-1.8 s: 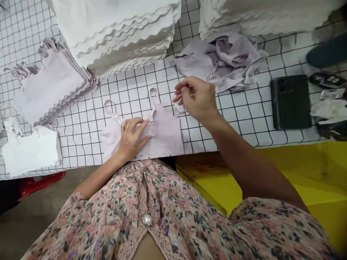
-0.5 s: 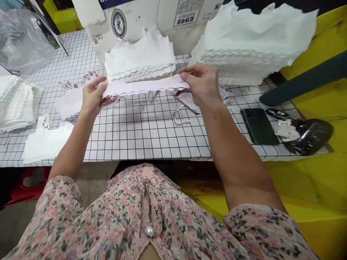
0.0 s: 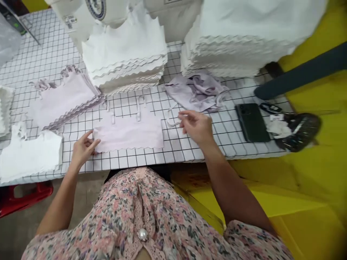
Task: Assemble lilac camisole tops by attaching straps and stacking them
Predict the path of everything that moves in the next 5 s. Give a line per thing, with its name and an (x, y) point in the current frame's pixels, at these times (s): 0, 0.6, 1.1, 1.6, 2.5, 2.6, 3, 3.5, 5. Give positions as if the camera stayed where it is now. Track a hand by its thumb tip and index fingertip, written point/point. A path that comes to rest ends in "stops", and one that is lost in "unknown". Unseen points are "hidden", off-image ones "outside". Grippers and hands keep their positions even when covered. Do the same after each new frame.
lilac camisole top: (192, 90) (228, 71) (241, 93) (238, 101) (216, 109) (219, 110) (249, 115) (223, 101) (187, 92)
left hand: (102, 139)/(96, 130) (139, 113)/(138, 106) (231, 105)/(229, 98) (236, 112)/(233, 98) (202, 102)/(200, 105) (207, 99)/(205, 100) (276, 96)/(254, 96) (274, 63)/(251, 77) (212, 28)/(185, 57)
right hand: (177, 116)/(176, 116) (293, 14)/(308, 8) (303, 11)/(309, 5) (272, 44)/(271, 40) (242, 99)/(238, 104) (252, 94)/(251, 99) (276, 83)/(266, 83) (323, 42)/(282, 81) (247, 68)/(239, 76)

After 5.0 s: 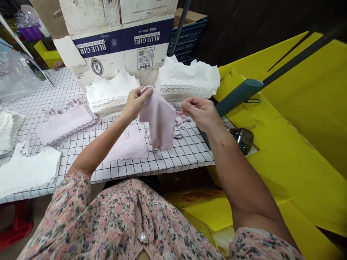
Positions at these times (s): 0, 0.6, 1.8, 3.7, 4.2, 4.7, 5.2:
lilac camisole top: (159, 117) (157, 118) (172, 114) (111, 92) (124, 86) (113, 81) (120, 137)
left hand: (158, 86)/(149, 97) (148, 96)/(146, 100) (169, 85)/(154, 92) (65, 88)/(66, 94) (64, 70)/(54, 80) (73, 75)/(65, 67) (91, 148)/(96, 146)
right hand: (179, 103)/(182, 107) (170, 107)/(174, 108) (185, 97)/(180, 98) unknown

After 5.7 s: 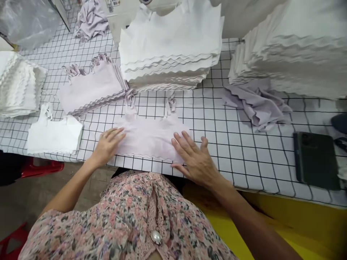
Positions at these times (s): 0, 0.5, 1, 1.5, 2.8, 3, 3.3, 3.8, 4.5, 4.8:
lilac camisole top: (152, 138) (147, 141) (146, 140) (145, 138) (147, 139) (149, 139) (147, 139) (153, 145) stops
left hand: (115, 145)/(126, 139) (123, 104)/(123, 105) (132, 102)/(131, 97) (133, 105)/(132, 96) (142, 115)/(139, 110) (138, 116)/(137, 112) (140, 118)/(138, 120) (138, 134)/(135, 131) (140, 134)/(137, 136) (140, 134)/(137, 135)
right hand: (169, 163)/(171, 141) (147, 119)/(148, 121) (135, 105)/(138, 111) (141, 82)/(141, 86) (138, 116)/(139, 118) (141, 117)/(142, 119) (137, 119)/(139, 121) (144, 124)/(144, 129) (141, 129)/(141, 133) (138, 129)/(138, 134)

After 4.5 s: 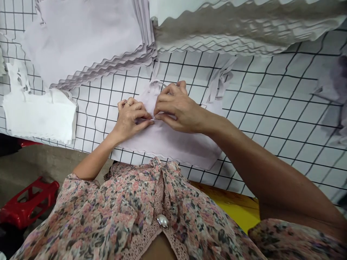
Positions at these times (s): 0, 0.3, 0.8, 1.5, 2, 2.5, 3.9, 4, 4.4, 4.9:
lilac camisole top: (171, 141) (171, 142) (170, 135) (171, 132) (166, 127) (168, 128) (187, 145) (186, 145) (187, 146) (177, 138)
left hand: (154, 120)/(148, 121) (153, 120)/(148, 121) (148, 120)/(144, 121) (146, 109)/(143, 102) (198, 75)/(219, 71) (175, 64)/(168, 72) (227, 122)/(209, 108) (224, 122)/(205, 111) (231, 119)/(206, 116) (182, 125)/(182, 120)
right hand: (157, 114)/(155, 119) (152, 116)/(151, 120) (144, 66)/(152, 75) (255, 66)/(240, 66) (206, 76)/(201, 81) (228, 81)/(223, 87) (213, 114)/(209, 116) (217, 112)/(213, 116) (212, 115)/(209, 115) (205, 116)/(205, 121)

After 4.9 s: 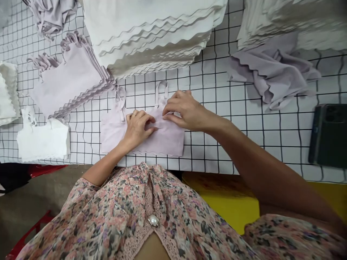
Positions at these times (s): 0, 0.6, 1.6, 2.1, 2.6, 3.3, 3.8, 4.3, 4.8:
lilac camisole top: (152, 138) (153, 141) (149, 142) (149, 139) (149, 135) (149, 134) (143, 131) stops
left hand: (154, 128)/(152, 124) (158, 128)/(157, 128) (158, 127)/(153, 131) (157, 124)/(155, 125) (155, 121)/(154, 122) (153, 121)/(151, 114) (125, 139)/(117, 120) (127, 124)/(127, 115) (122, 133)/(121, 118)
right hand: (163, 116)/(166, 120) (160, 122)/(164, 127) (155, 122)/(156, 127) unknown

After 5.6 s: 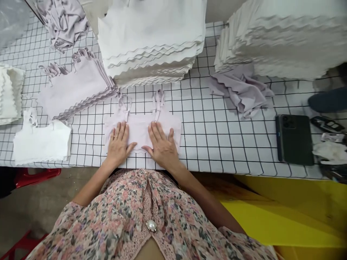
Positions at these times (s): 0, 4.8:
lilac camisole top: (141, 133) (134, 147)
lilac camisole top: (243, 90) (153, 63)
left hand: (132, 141)/(126, 125) outside/(19, 19)
right hand: (149, 143)/(152, 124) outside

